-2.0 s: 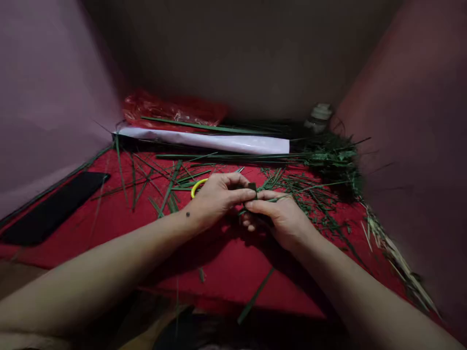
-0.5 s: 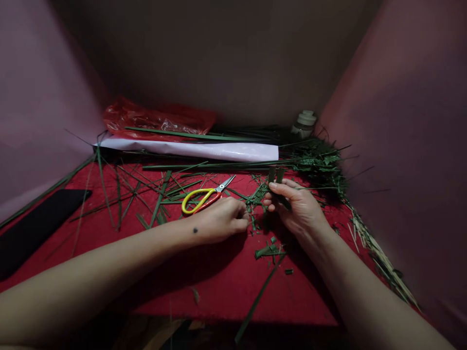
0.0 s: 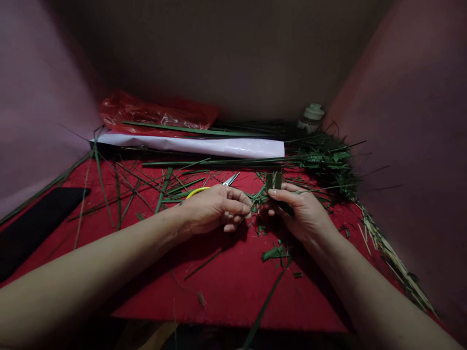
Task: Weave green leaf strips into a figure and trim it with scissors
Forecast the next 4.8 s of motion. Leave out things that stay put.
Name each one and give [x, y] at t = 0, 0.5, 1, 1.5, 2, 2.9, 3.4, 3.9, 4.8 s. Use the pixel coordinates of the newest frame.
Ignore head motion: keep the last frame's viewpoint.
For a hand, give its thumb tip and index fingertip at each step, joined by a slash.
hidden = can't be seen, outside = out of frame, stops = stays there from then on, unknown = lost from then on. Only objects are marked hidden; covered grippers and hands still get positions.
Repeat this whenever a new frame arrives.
folded wide green leaf strips: [276, 191] [263, 200] [263, 203] [263, 204] [263, 204] [261, 203] [261, 203] [258, 204] [262, 206]
woven leaf figure with long thin stem: [256, 203] [254, 209] [253, 211] [254, 212] [254, 213] [252, 210] [252, 210] [253, 210] [251, 213]
left hand: [254, 213]/[253, 211] [255, 207]/[255, 196] [251, 212]/[255, 209] [250, 212]/[254, 212] [251, 212]/[250, 219] [250, 214]/[253, 218] [250, 213]/[255, 216] [252, 212]/[248, 218] [249, 213]/[254, 218]
right hand: [271, 192]/[279, 193] [260, 205]/[265, 206] [258, 207]/[259, 207] [259, 207]/[259, 205] [257, 207]/[259, 207] [256, 207]/[257, 209] [257, 206]/[255, 209] stops

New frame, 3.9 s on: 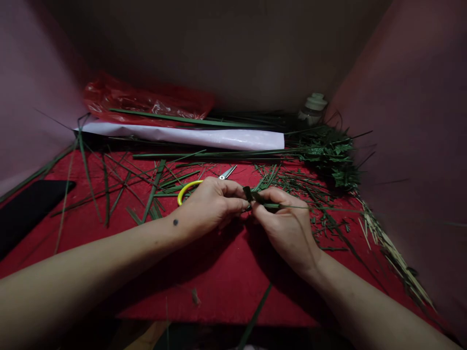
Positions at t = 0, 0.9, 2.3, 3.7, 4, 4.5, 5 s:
right hand: [255, 203]/[251, 203] [255, 199]/[251, 203] [258, 204]/[263, 208] [255, 204]/[255, 211] [257, 205]/[261, 211] [258, 202]/[261, 201] [258, 204]/[261, 205]

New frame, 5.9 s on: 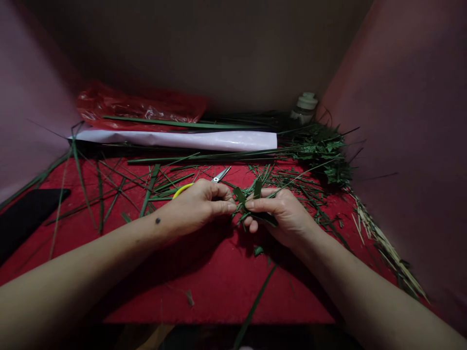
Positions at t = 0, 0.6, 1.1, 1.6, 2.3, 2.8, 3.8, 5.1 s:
folded wide green leaf strips: [252, 202] [246, 206] [245, 205] [246, 209] [238, 219] [238, 215] [247, 205] [245, 200]
woven leaf figure with long thin stem: [242, 210] [241, 223] [237, 222] [238, 227] [232, 228] [235, 223] [241, 213] [242, 211]
left hand: [240, 209]/[233, 217] [240, 209]/[239, 218] [239, 206]/[239, 214] [240, 206]/[243, 214] [242, 202]/[235, 201] [235, 204]/[238, 210] [232, 213]/[240, 206] [232, 210]/[243, 219]
right hand: [247, 207]/[247, 209] [238, 224]/[237, 223] [240, 215]/[239, 216] [240, 223]/[236, 224] [236, 226]/[238, 227] [239, 216]/[242, 212] [245, 206]/[247, 204] [247, 203]/[246, 203]

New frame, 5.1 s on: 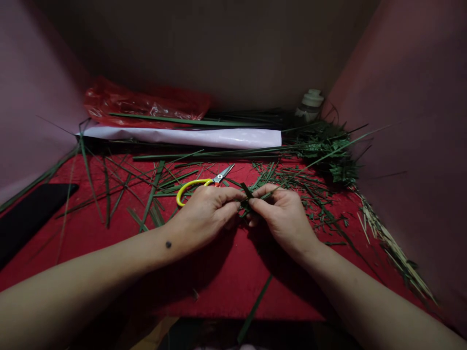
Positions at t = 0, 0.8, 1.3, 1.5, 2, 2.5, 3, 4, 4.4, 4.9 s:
folded wide green leaf strips: [249, 196] [249, 193] [249, 195] [249, 198] [250, 192] [250, 193] [251, 194] [256, 198] [256, 200] [255, 204]
left hand: [236, 206]/[247, 216] [239, 208]/[246, 205] [238, 209]/[247, 209] [244, 207]/[248, 212] [243, 205]/[252, 205] [244, 201]/[247, 205] [248, 199]/[250, 201] [243, 200]/[248, 197] [247, 202]/[249, 199] [244, 205]/[244, 205]

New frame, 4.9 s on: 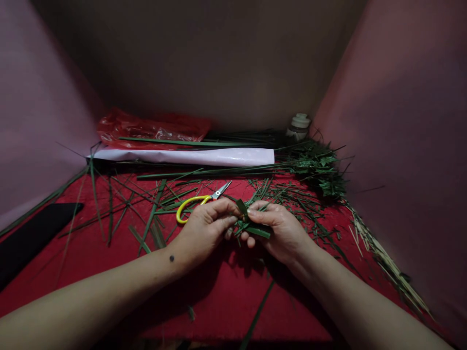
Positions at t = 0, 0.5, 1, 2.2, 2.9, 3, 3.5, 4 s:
folded wide green leaf strips: [250, 220] [248, 220] [249, 220] [251, 213] [250, 228] [248, 232] [249, 211] [245, 213]
woven leaf figure with long thin stem: [241, 224] [240, 225] [239, 223] [242, 213] [240, 227] [239, 234] [238, 217] [240, 213]
left hand: [240, 221]/[240, 220] [232, 218]/[238, 222] [234, 221]/[238, 224] [235, 213]/[233, 218] [242, 214]/[236, 199] [243, 216]/[239, 217] [236, 204]/[233, 211] [241, 213]/[239, 215]
right hand: [248, 214]/[249, 215] [247, 213]/[248, 215] [247, 214]/[250, 216] [252, 209]/[253, 209] [243, 223]/[240, 225] [240, 229]/[239, 230] [242, 220]/[243, 209] [245, 218]/[241, 210]

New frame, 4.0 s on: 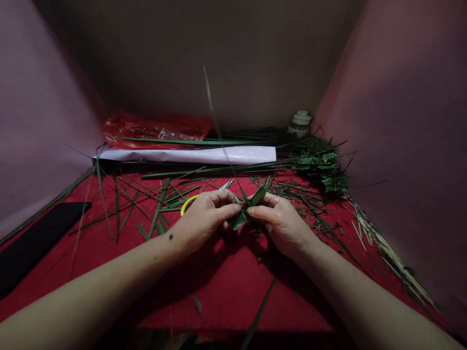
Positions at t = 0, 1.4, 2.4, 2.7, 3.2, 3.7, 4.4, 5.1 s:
folded wide green leaf strips: [248, 208] [256, 207] [251, 227] [252, 230] [253, 232] [254, 225] [258, 211] [256, 213]
woven leaf figure with long thin stem: [243, 209] [245, 212] [244, 223] [242, 225] [243, 223] [243, 218] [247, 212] [246, 213]
left hand: [244, 208]/[241, 210] [211, 184]/[208, 184] [255, 209]/[242, 218] [247, 212]/[243, 221] [249, 209]/[244, 213] [246, 212]/[245, 213] [245, 208]/[242, 210] [245, 210]/[249, 211]
right hand: [248, 214]/[244, 206] [251, 211]/[255, 205] [247, 226]/[248, 213] [247, 228]/[244, 214] [247, 230]/[248, 226] [247, 217]/[251, 216] [255, 203]/[262, 206] [252, 204]/[253, 206]

